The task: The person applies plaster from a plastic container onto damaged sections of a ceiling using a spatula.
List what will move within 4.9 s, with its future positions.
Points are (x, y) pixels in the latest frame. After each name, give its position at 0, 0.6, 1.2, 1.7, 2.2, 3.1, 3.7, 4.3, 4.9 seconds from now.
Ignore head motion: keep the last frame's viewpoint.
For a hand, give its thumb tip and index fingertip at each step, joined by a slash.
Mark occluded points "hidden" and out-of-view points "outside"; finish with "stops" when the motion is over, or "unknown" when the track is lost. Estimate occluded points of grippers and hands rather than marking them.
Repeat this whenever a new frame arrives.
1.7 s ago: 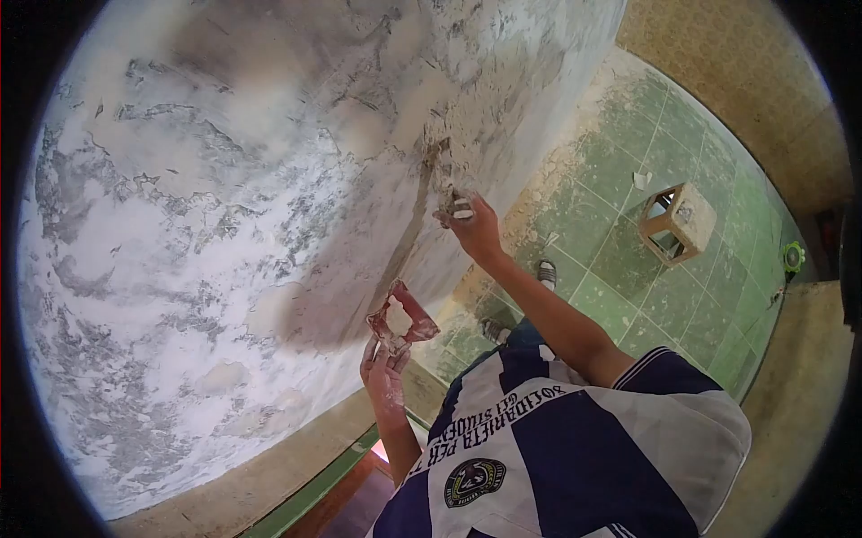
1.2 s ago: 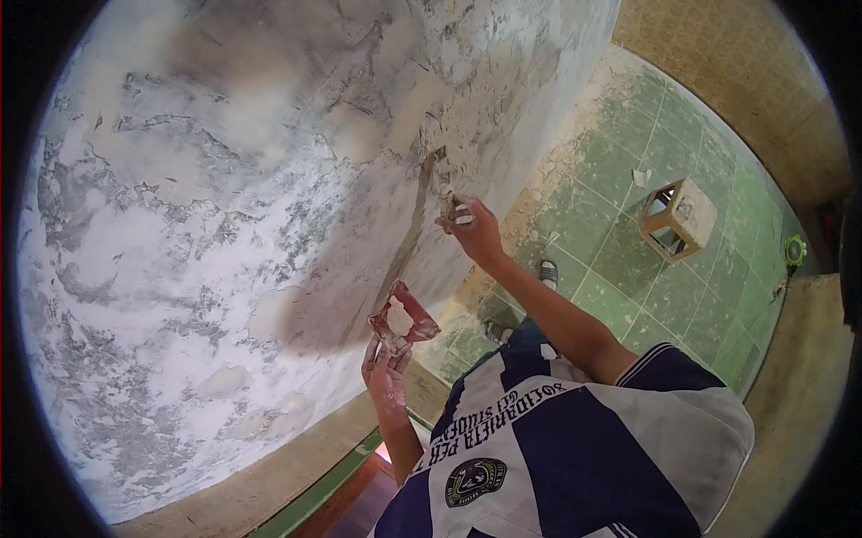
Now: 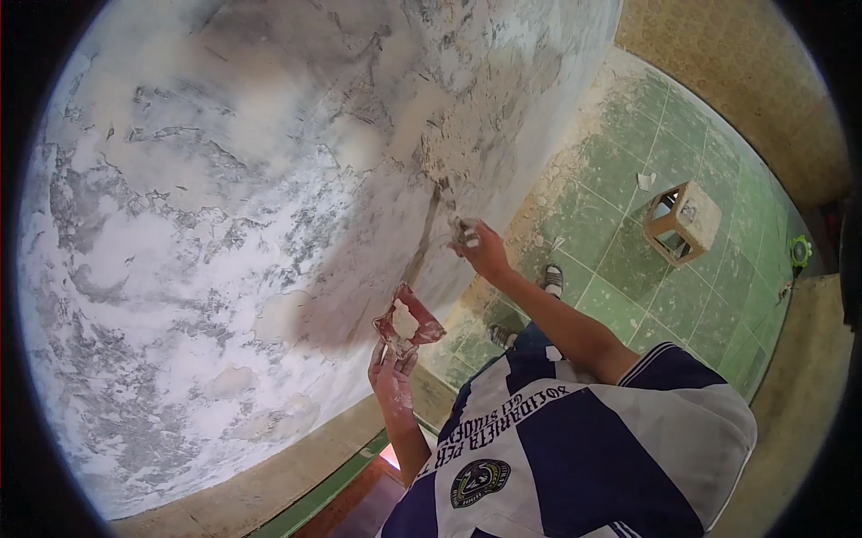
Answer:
wide red plastic scraper: (407, 321) (410, 317) (407, 317) (404, 317) (438, 264) (490, 198) (530, 201) (531, 205) (534, 212)
narrow metal putty knife: (455, 219) (449, 194) (439, 184) (469, 183) (529, 210) (573, 179) (574, 196) (579, 204) (575, 221)
right hand: (453, 243)/(463, 223) (432, 211)/(444, 180) (426, 200)/(439, 172) (462, 208)/(463, 184) (525, 247)/(514, 236) (597, 191)/(583, 176) (598, 212)/(592, 196) (600, 226)/(601, 214) (601, 236)/(601, 223)

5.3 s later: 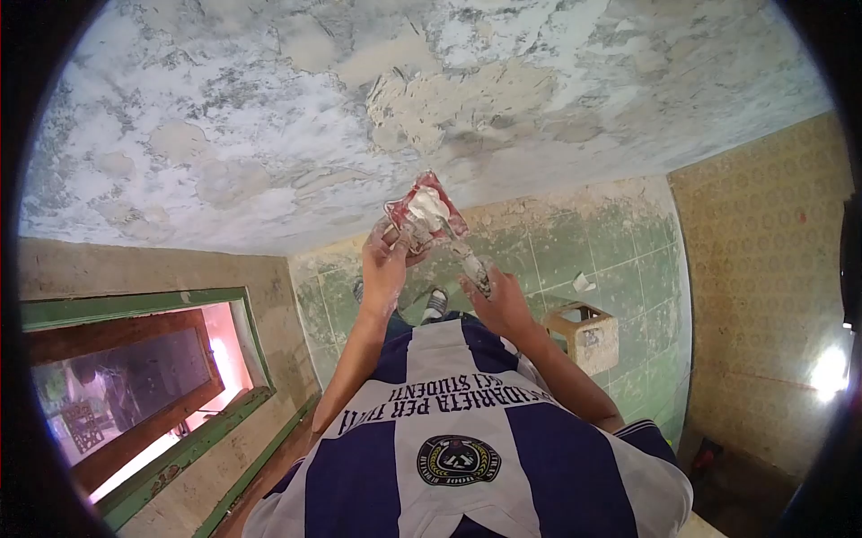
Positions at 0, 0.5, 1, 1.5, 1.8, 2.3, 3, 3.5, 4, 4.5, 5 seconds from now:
wide red plastic scraper: (422, 215) (424, 216) (422, 219) (422, 218) (420, 217) (419, 219) (413, 215) (425, 233) (419, 233) (411, 231) (430, 218)
narrow metal putty knife: (461, 250) (460, 252) (464, 254) (458, 256) (461, 253) (463, 256) (493, 250) (485, 262) (485, 224) (507, 244) (474, 269)
left hand: (406, 233)/(405, 213) (406, 238)/(404, 217) (404, 239)/(402, 219) (401, 238)/(400, 217) (399, 240)/(398, 223) (398, 237)/(398, 227) (381, 225)/(385, 215) (394, 222)/(403, 209) (386, 226)/(395, 212) (387, 227)/(396, 214) (395, 217)/(402, 205)
right hand: (461, 284)/(476, 274) (460, 286)/(475, 270) (460, 289)/(475, 275) (457, 289)/(472, 276) (455, 290)/(467, 283) (455, 290)/(471, 283) (505, 284)/(498, 273) (506, 262)/(515, 269) (513, 244)/(514, 220) (530, 271)/(531, 254) (501, 266)/(505, 280)

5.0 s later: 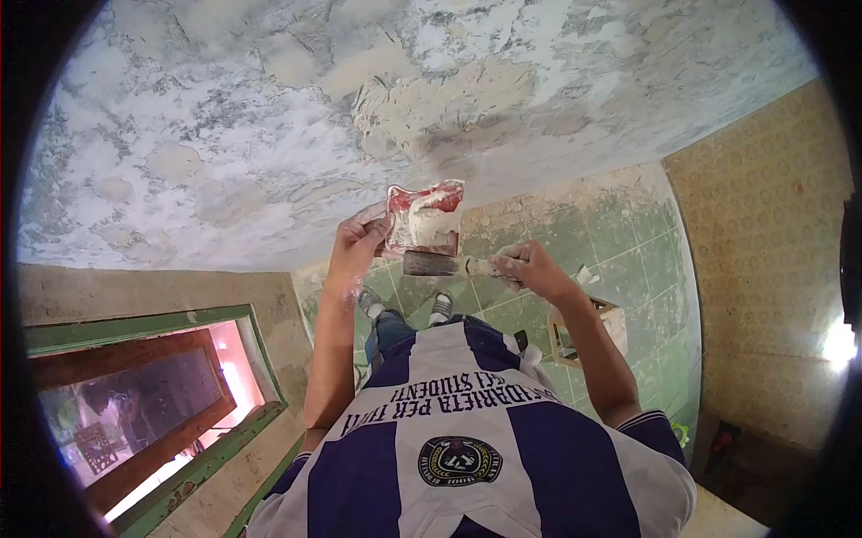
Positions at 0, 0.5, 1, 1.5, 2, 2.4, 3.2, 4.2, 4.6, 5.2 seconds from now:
wide red plastic scraper: (422, 219) (418, 227) (423, 230) (391, 228) (393, 225) (421, 242) (412, 209) (414, 221) (388, 222) (404, 192)
narrow metal putty knife: (469, 266) (468, 248) (493, 217) (491, 228) (484, 230) (470, 231) (461, 240) (485, 215) (490, 232) (439, 253)
left hand: (387, 221)/(393, 209) (379, 233)/(390, 219) (386, 224)/(394, 205) (358, 227)/(371, 212) (357, 222)/(368, 206) (382, 228)/(394, 211) (406, 223)/(397, 197) (381, 234)/(390, 209) (355, 232)/(368, 211) (385, 232)/(372, 200)
right hand: (495, 261)/(501, 275) (494, 236)/(500, 246) (524, 229)/(518, 215) (519, 254)/(519, 236) (511, 252)/(512, 227) (513, 228)/(499, 234) (471, 280)/(472, 259) (512, 252)/(501, 223) (516, 251)/(512, 232) (472, 265)/(464, 279)

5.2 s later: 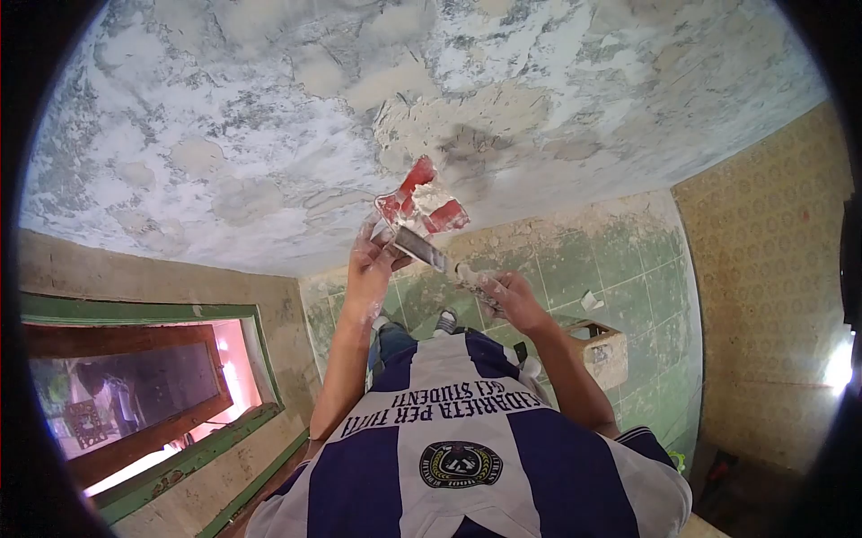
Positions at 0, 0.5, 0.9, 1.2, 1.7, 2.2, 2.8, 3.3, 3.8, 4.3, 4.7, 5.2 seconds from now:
wide red plastic scraper: (419, 206) (414, 206) (416, 229) (410, 237) (412, 253) (394, 236) (381, 230) (377, 227) (423, 233) (420, 240) (412, 236) (411, 245)
narrow metal putty knife: (448, 266) (455, 244) (473, 251) (470, 246) (458, 236) (512, 233) (507, 244) (478, 259) (471, 264) (479, 249) (485, 247) (459, 249)
left hand: (398, 243)/(388, 211) (393, 253)/(377, 213) (379, 256)/(381, 226) (372, 262)/(382, 230) (374, 260)/(382, 231) (360, 250)/(368, 222) (346, 243)/(354, 217) (343, 236)/(347, 214) (379, 247)/(385, 225) (377, 255)/(402, 236) (366, 258)/(398, 233) (374, 245)/(384, 223)
right hand: (479, 279)/(470, 293) (481, 247)/(477, 265) (497, 245)/(503, 244) (500, 240)/(503, 231) (490, 252)/(489, 230) (532, 256)/(532, 238) (508, 262)/(504, 238) (501, 272)/(499, 273) (490, 260)/(497, 252) (501, 250)/(510, 240) (511, 252)/(519, 242) (490, 269)/(486, 246)

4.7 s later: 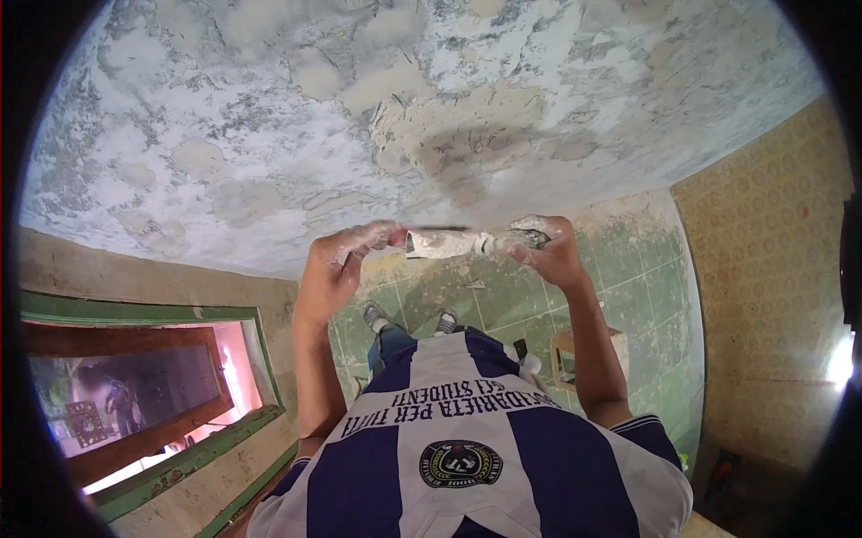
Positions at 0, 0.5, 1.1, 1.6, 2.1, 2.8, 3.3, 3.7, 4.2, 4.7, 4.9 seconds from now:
wide red plastic scraper: (407, 233) (407, 243) (411, 236) (397, 220) (410, 245) (418, 264) (384, 242) (396, 240) (387, 222) (409, 247) (398, 248)
narrow metal putty knife: (480, 243) (454, 246) (465, 230) (463, 277) (462, 261) (458, 249) (491, 252) (470, 243) (481, 270) (480, 256) (503, 226)
left hand: (361, 254)/(393, 229) (370, 243)/(380, 222) (368, 238)/(378, 217) (360, 232)/(359, 209) (372, 256)/(380, 236) (375, 264)/(380, 245) (348, 252)/(356, 231) (355, 245)/(364, 222) (351, 235)/(350, 217) (365, 256)/(371, 234) (362, 252)/(366, 232)
right hand: (505, 248)/(513, 238) (486, 266)/(481, 243) (491, 252)/(489, 236) (497, 277)/(497, 272) (493, 254)/(501, 248) (491, 265)/(492, 240) (516, 270)/(522, 254) (488, 266)/(497, 248) (513, 263)/(510, 268) (511, 244)/(515, 248) (534, 226)/(533, 229)

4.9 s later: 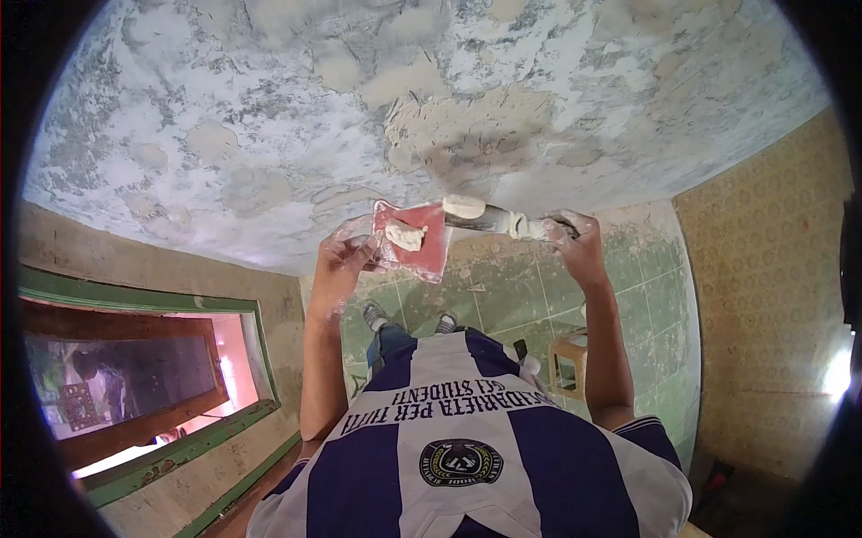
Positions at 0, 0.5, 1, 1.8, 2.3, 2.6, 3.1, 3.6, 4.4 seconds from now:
wide red plastic scraper: (409, 239) (396, 224) (348, 231) (334, 214) (343, 215) (343, 212) (332, 214) stops
narrow metal putty knife: (513, 223) (464, 214) (424, 182) (393, 183) (400, 149) (389, 125) (389, 93) (404, 89) (441, 107)
left hand: (374, 242)/(379, 223) (369, 247)/(368, 229) (324, 257)/(323, 245) (308, 221)/(316, 213) (320, 215)/(330, 208) (318, 211)/(329, 205) (309, 218)/(320, 210) stops
right hand: (543, 224)/(541, 227) (503, 232)/(488, 230) (451, 210)/(430, 206) (409, 193)/(400, 200) (414, 148)/(420, 150) (406, 104)/(405, 115) (414, 52)/(408, 80) (430, 50)/(421, 79) (462, 76)/(443, 106)

